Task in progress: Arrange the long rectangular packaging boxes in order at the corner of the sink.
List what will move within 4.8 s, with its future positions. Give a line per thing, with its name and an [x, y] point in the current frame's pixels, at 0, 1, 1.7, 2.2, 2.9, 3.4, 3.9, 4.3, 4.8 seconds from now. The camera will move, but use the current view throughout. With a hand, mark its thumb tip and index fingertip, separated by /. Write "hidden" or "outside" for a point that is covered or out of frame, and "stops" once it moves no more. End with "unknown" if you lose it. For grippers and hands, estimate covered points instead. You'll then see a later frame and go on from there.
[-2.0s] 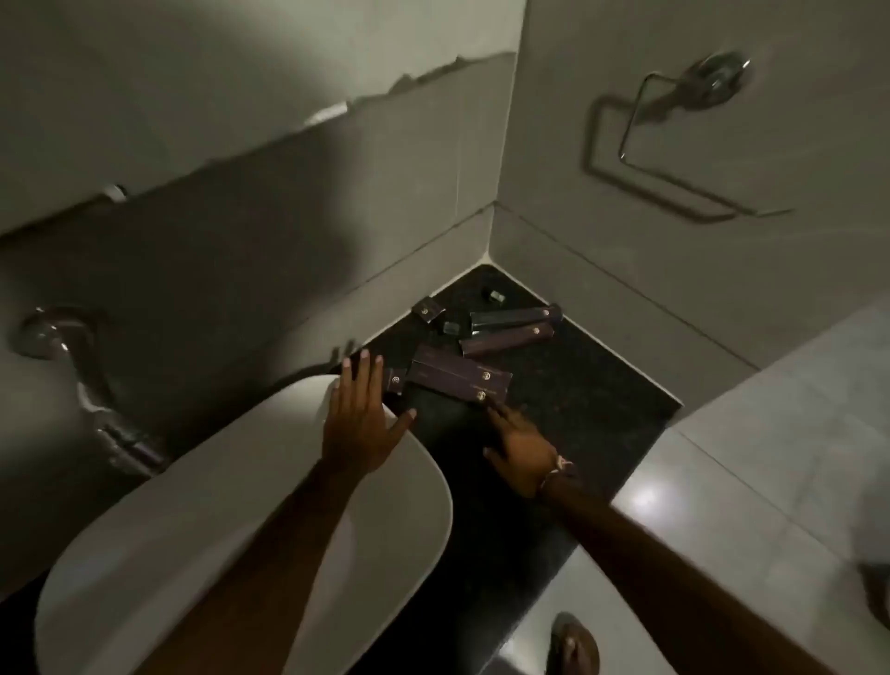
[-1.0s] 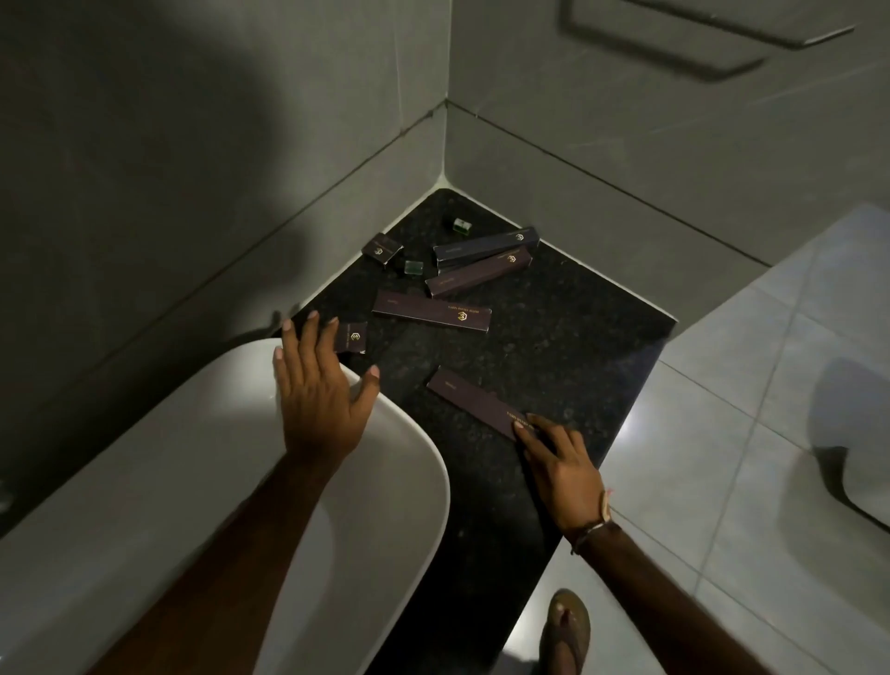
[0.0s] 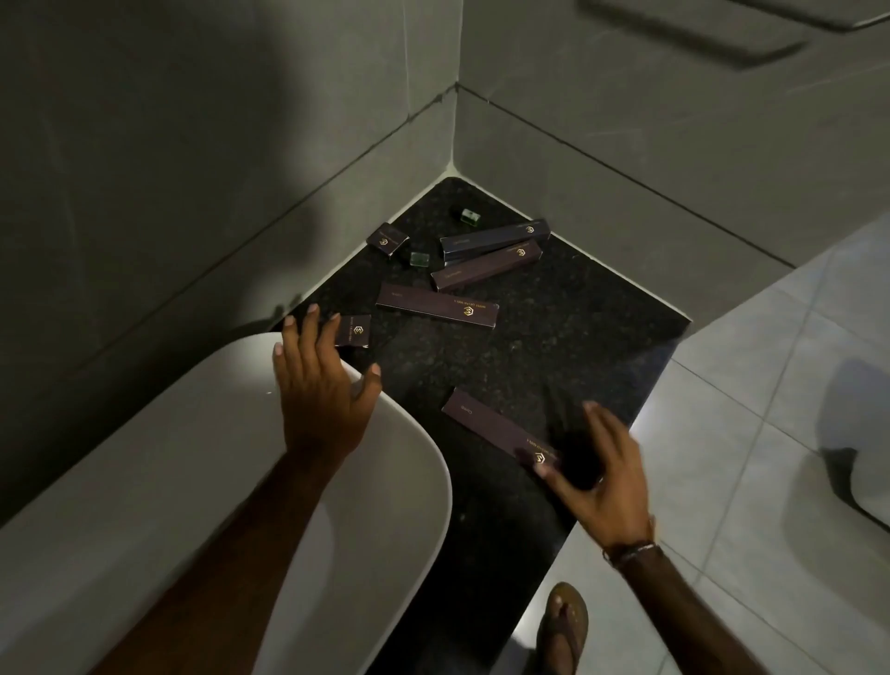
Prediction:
long brown box: [438, 305] [532, 383] [518, 390] [523, 392] [523, 392] [523, 392] [519, 388] [524, 387] [534, 389]
slim long brown box: [485, 266] [485, 266] [485, 266] [485, 266] [542, 317] [547, 347] stops
right hand: [545, 465]/[582, 408] [577, 436]/[573, 421] [567, 439]/[562, 424] [559, 357]/[560, 336] [560, 338]/[552, 317] [559, 368]/[553, 347] [558, 429]/[566, 403] [556, 426]/[568, 400] [573, 388]/[595, 364]

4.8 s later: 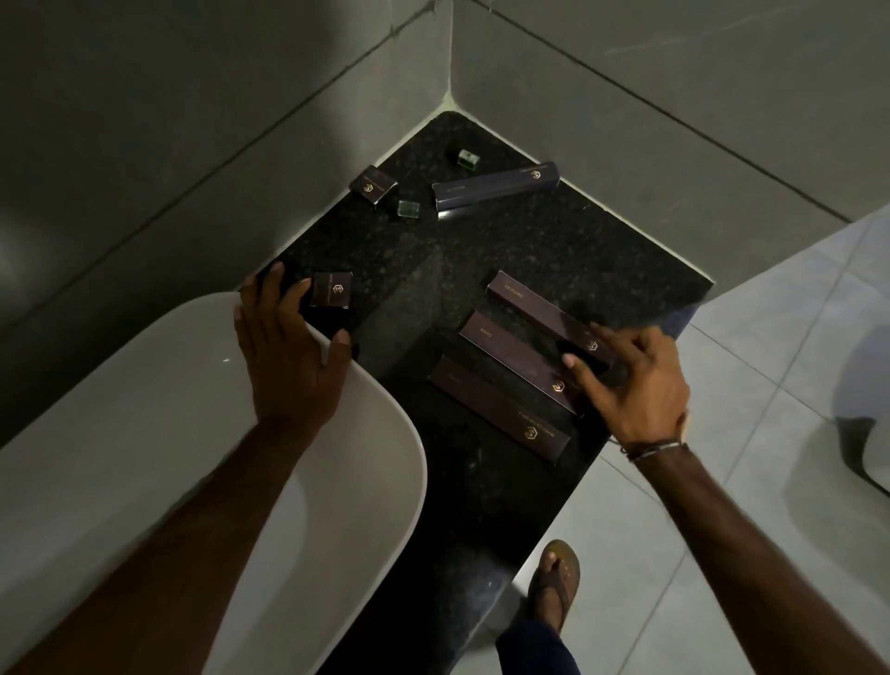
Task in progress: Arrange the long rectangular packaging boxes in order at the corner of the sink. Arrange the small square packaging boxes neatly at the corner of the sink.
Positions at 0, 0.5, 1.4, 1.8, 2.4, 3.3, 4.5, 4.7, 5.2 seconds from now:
long dark blue box: [495, 188] [495, 188] [529, 213] [577, 278] [562, 295] stops
small square brown box: [331, 290] [331, 290] [331, 290] [331, 290] [331, 290] [393, 323] [397, 345] stops
right hand: [573, 359]/[600, 333] [585, 354]/[596, 329] [549, 232]/[546, 203] [587, 304]/[592, 272] [587, 284]/[614, 241] [377, 342]/[398, 312] [476, 264]/[483, 248] [399, 357]/[425, 307] [389, 357]/[425, 308]

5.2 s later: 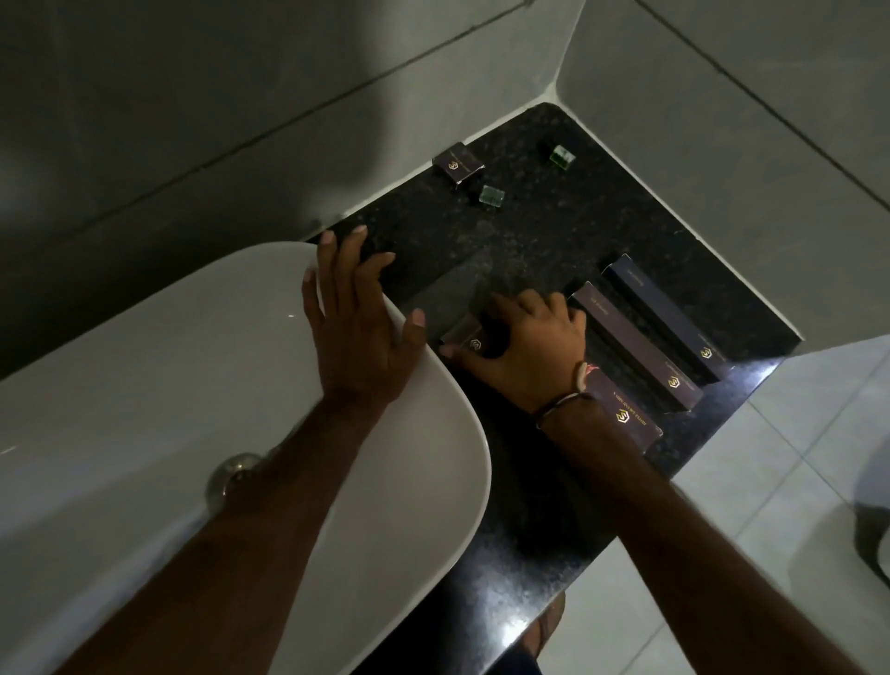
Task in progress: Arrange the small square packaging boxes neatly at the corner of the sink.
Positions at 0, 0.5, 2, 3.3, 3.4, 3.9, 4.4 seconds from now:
small square brown box: [459, 164] [451, 160] [512, 301] stops
tiny green bottle: [491, 196] [491, 196] [491, 196] [561, 246] [562, 248] [554, 254] [554, 254]
right hand: [454, 349]/[495, 305] [442, 183]/[470, 149] [524, 313]/[481, 282] [554, 261]/[569, 237] [560, 266]/[572, 238] [576, 228]/[589, 186] [549, 159]/[572, 136]

